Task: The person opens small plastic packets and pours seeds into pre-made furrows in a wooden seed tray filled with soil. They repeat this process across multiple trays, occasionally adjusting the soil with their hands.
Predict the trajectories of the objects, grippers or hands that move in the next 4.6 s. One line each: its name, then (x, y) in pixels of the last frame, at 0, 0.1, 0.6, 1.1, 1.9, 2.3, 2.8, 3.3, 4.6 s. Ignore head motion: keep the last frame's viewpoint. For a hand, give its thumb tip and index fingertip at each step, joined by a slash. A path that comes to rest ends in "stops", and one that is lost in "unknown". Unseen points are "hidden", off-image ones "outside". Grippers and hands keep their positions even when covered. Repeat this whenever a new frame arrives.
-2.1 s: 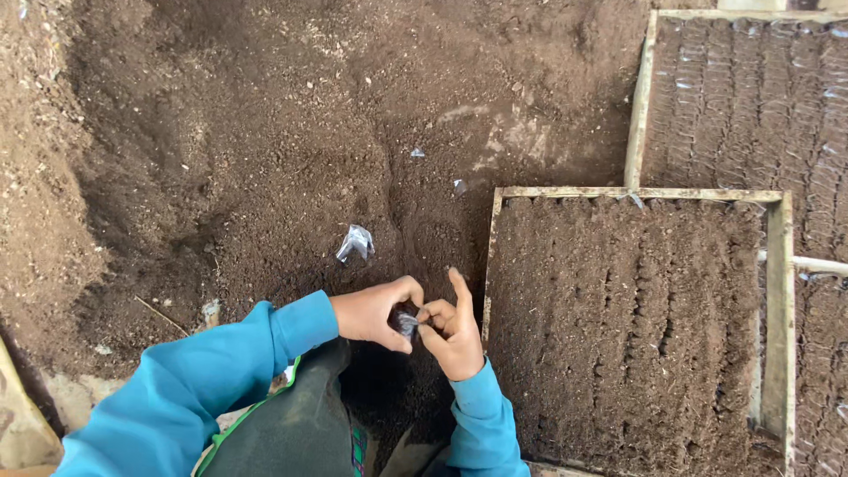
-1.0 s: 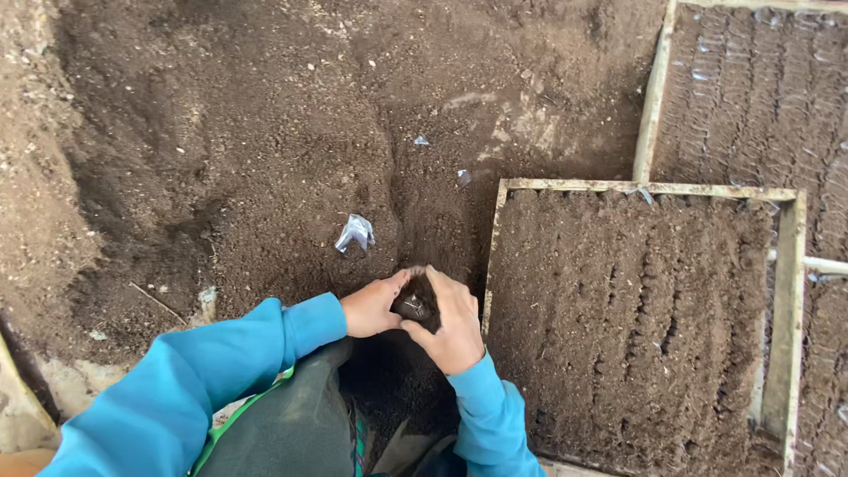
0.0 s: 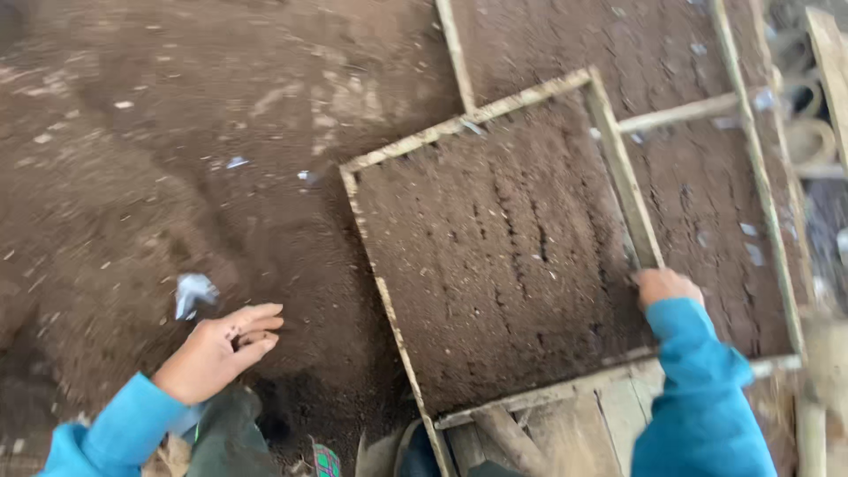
small clear plastic bag: (305, 176) (305, 176) (294, 223) (279, 286) (287, 273) (291, 267) (291, 302) (290, 336) (633, 244)
left hand: (269, 342)/(280, 305) (243, 342)/(254, 304) (227, 338)/(242, 305) (240, 307)/(229, 303) (283, 300)/(287, 301) (290, 304)/(279, 306) (283, 309)/(283, 306) (298, 364)/(292, 320) (181, 307)/(171, 290)
right hand: (647, 290)/(642, 291) (638, 287)/(638, 290) (294, 174)/(319, 168) (281, 296)/(280, 302) (243, 181)/(271, 186) (274, 224)/(272, 221) (285, 242)/(274, 242) (314, 319)/(321, 279) (654, 258)/(627, 242)

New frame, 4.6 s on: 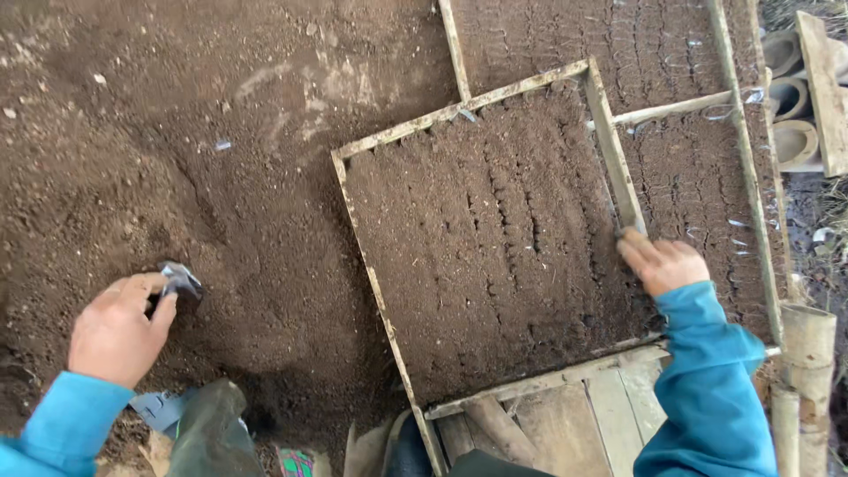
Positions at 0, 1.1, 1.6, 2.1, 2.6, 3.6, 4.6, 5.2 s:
small clear plastic bag: hidden (270, 308) (271, 316) (273, 324) (274, 331) (358, 305) hidden hidden
small clear plastic bag: hidden hidden hidden (266, 300) (266, 300) (266, 300) (266, 300) (247, 247)
left hand: (167, 296)/(157, 278) (269, 305)/(279, 304) (291, 296)/(279, 295) (280, 299)/(275, 295) (288, 350)/(279, 310) (290, 343)/(295, 273) (228, 337)/(237, 310) (213, 331)/(226, 310)
right hand: (645, 252)/(620, 236) (227, 209)/(252, 217) (290, 204)/(298, 196) (276, 269)/(277, 217) (308, 307)/(324, 264) (377, 304)/(370, 280) (616, 261)/(612, 257) (268, 249)/(276, 238)

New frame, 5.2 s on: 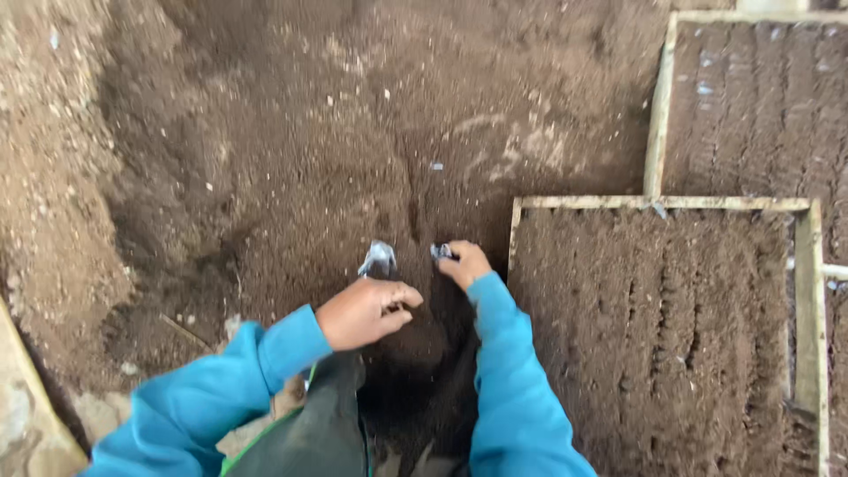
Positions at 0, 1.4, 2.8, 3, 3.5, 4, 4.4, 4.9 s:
small clear plastic bag: (441, 252) (413, 309) (446, 331) (437, 319) (424, 318) (426, 315) hidden hidden
small clear plastic bag: hidden hidden hidden hidden hidden hidden (456, 262) (468, 243)
left hand: (408, 309)/(420, 297) (403, 299)/(406, 305) (436, 315)/(432, 317) (417, 305)/(426, 307) (410, 305)/(416, 304) (417, 305)/(423, 308) (462, 306)/(459, 308) (453, 309)/(452, 305)
right hand: (438, 257)/(443, 250) (479, 235)/(477, 223) (452, 321)/(444, 327) (456, 304)/(445, 284) (436, 297)/(432, 323) (455, 191)/(460, 192) (510, 223)/(486, 220) (482, 240)/(467, 238)

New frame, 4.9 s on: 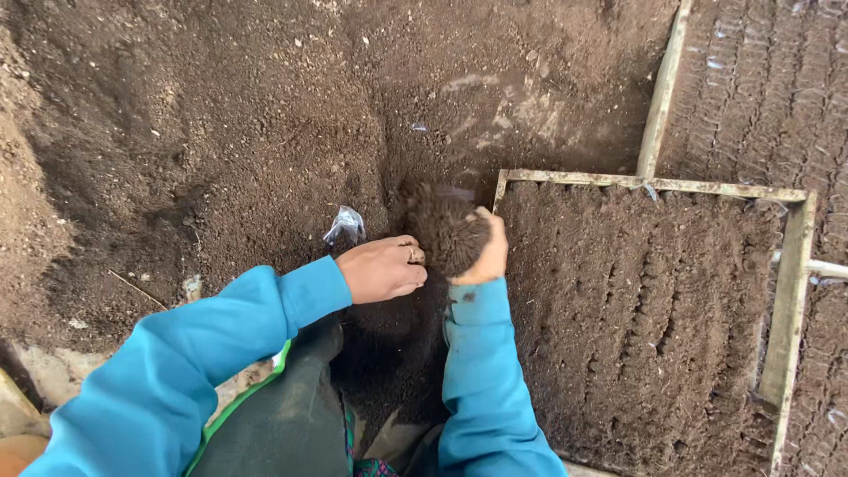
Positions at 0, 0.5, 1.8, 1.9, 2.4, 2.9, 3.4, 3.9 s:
small clear plastic bag: hidden hidden (410, 290) (422, 302) (771, 356) hidden hidden hidden
small clear plastic bag: (445, 211) (457, 195) (457, 195) (457, 195) (457, 195) (457, 195) (444, 192) (384, 264)
left hand: (423, 281)/(423, 276) (420, 282)/(417, 275) (406, 304)/(416, 273) (413, 313)/(438, 254) (389, 307)/(414, 280) (380, 294)/(398, 272) (379, 277)/(398, 257) (379, 254)/(373, 249)
right hand: (457, 209)/(443, 206) (437, 226)/(436, 224) (412, 302)/(414, 271) (423, 315)/(428, 275) (776, 381)/(755, 360) (743, 372)/(746, 358) (440, 199)/(445, 198) (402, 261)/(401, 258)

